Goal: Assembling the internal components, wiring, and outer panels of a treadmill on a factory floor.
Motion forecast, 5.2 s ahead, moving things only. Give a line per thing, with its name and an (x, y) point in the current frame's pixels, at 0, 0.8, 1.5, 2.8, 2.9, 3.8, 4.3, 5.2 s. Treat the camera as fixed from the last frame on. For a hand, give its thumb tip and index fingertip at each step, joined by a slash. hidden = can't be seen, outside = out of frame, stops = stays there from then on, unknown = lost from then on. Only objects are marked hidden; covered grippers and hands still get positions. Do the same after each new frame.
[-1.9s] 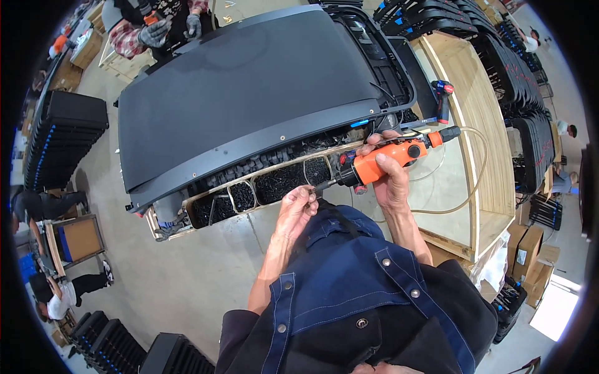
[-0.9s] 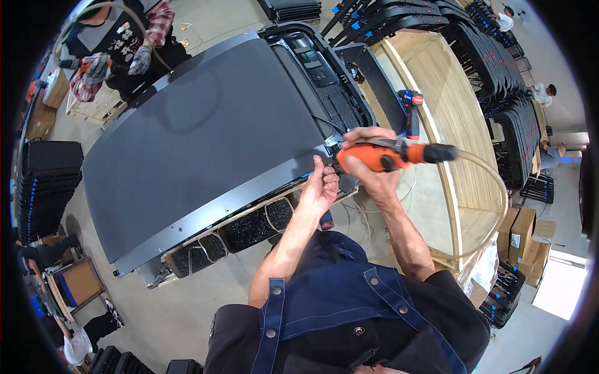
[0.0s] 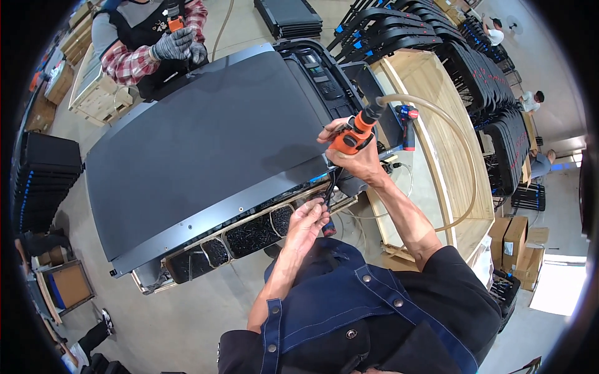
orange pneumatic screwdriver: (354, 136) (361, 164) (278, 184) (273, 195) (265, 199) (181, 224) (183, 222) (125, 248)
left hand: (316, 206)/(320, 201) (283, 213)/(289, 209) (245, 203)/(255, 205) (210, 247)/(216, 242) (206, 247)/(211, 242) (183, 262)/(193, 255) (165, 268)/(177, 261) (124, 266)/(132, 258)
right hand: (329, 152)/(330, 128) (351, 169)/(349, 142) (233, 205)/(233, 177) (231, 225)/(230, 191) (223, 229)/(222, 194) (144, 255)/(132, 244) (140, 265)/(128, 234) (101, 281)/(88, 265)

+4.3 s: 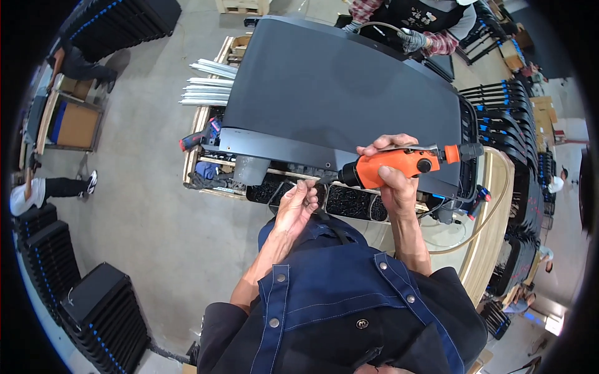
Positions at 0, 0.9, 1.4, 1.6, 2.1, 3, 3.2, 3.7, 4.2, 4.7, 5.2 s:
orange pneumatic screwdriver: (398, 165) (290, 132) (260, 130) (280, 136) (411, 258) (419, 213) (418, 213) (418, 213) (418, 213) (418, 213) hidden
steel roller with black pulley: hidden hidden hidden hidden hidden (456, 268) (456, 268) (456, 268) (447, 262) (505, 248) (525, 230)
left hand: (300, 182)/(312, 184) (231, 146)/(250, 145) (246, 170)/(259, 183) (258, 175)/(269, 188) (329, 198)/(331, 203) (393, 223)/(387, 223) (442, 243)/(436, 242) (471, 264)/(472, 261) (466, 259)/(467, 257) (486, 253)/(495, 253) (491, 239)/(490, 226)
right hand: (380, 172)/(394, 139) (237, 141)/(247, 109) (210, 147)/(205, 125) (221, 150)/(229, 112) (418, 245)/(421, 249) (421, 220)/(427, 217) (427, 253)/(425, 244) (434, 275)/(432, 275) (419, 262)/(416, 262) (477, 269)/(473, 262) (468, 187)/(462, 184)

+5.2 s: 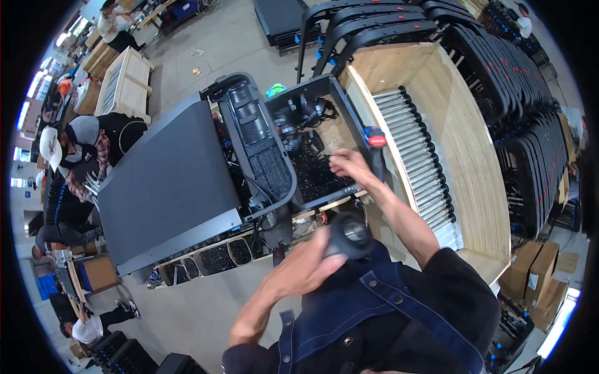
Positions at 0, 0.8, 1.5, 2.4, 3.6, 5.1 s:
black treadmill: (183, 182) (183, 182) (183, 182) (183, 182) (180, 196) (199, 163)
steel roller with black pulley: (344, 241) (283, 198) (254, 247) (185, 87) (162, 114) hidden
small black drive belt: hidden (300, 173) (276, 220) (231, 61) (180, 108) (220, 84)
left hand: (339, 257)/(335, 228) (306, 207)/(294, 189) (274, 228)/(266, 207) (182, 122)/(179, 117) (228, 236)/(228, 238) (255, 213)/(249, 221)
right hand: (332, 157)/(331, 156) (314, 168)/(308, 171) (291, 232)/(296, 216) (218, 58)/(231, 69) (174, 103)/(191, 104) (322, 151)/(324, 150)

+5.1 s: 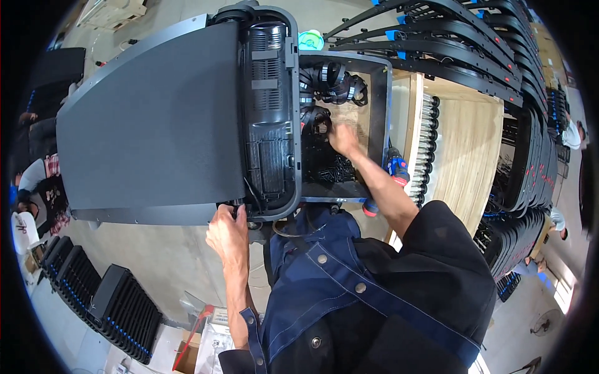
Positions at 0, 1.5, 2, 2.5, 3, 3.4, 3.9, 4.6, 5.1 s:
blue cordless drill with long bit: (397, 172) (397, 172) (397, 172) (397, 172) (395, 178) (350, 241) (355, 233) (359, 231) (365, 222)
left hand: (240, 208)/(230, 214) (232, 203)/(252, 198) (232, 192)/(249, 187) (238, 198)/(239, 189) (241, 200)/(241, 193) (240, 202)/(241, 194) (237, 200)/(238, 191) (251, 210)/(260, 189) (186, 176)/(172, 161)
right hand: (332, 134)/(333, 131) (280, 205)/(282, 203) (267, 197)/(268, 194) (270, 208)/(270, 199) (382, 185)/(395, 178) (330, 248)/(339, 229) (335, 238)/(336, 225) (337, 230)/(335, 214) (337, 222)/(337, 203)

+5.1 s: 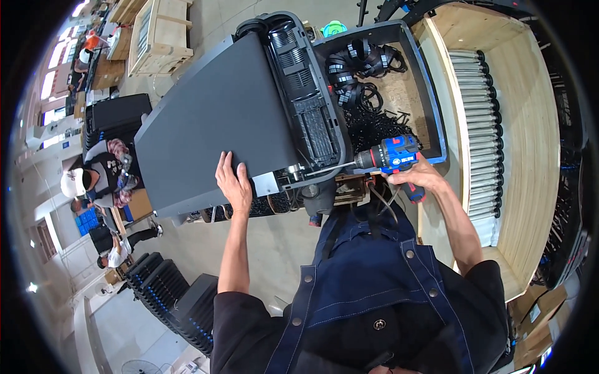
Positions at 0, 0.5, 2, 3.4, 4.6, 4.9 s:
blue cordless drill with long bit: (393, 156) (447, 141) (405, 241) stops
black treadmill: (229, 126) (229, 126) (195, 156) (179, 179) (236, 190) (223, 203)
left hand: (241, 163)/(228, 153) (237, 170)/(226, 160) (197, 198)/(189, 187) (180, 229)/(173, 222) (164, 158)/(166, 156) (167, 196)/(161, 187)
right hand: (389, 184)/(387, 165) (430, 146)/(441, 136) (253, 177)/(256, 172) (250, 193)/(244, 188) (280, 247)/(273, 242) (261, 262)/(264, 262)

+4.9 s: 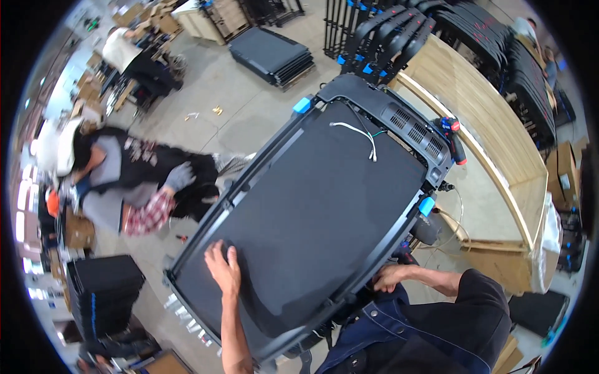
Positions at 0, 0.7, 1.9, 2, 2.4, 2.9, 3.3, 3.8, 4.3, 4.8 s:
blue cordless drill with short bit: (404, 254) (404, 254) (423, 260) (427, 253) (429, 244) (439, 235) (438, 237) (435, 242) (433, 233) (436, 215)
left hand: (231, 250)/(220, 241) (308, 339)/(301, 336) (371, 287)/(367, 283) (376, 286)/(369, 281) (389, 285)/(385, 278) (395, 278)/(392, 268) (396, 281)/(394, 270) (386, 284)/(392, 275) (381, 265)/(391, 257) (360, 242)/(358, 239)
right hand: (373, 286)/(375, 287) (412, 264)/(415, 242) (437, 270)/(429, 263) (440, 266)/(428, 258) (445, 264)/(429, 253) (454, 258)/(437, 248) (451, 258)/(435, 248) (449, 263)/(433, 250) (444, 257)/(433, 246) (446, 238)/(433, 223)

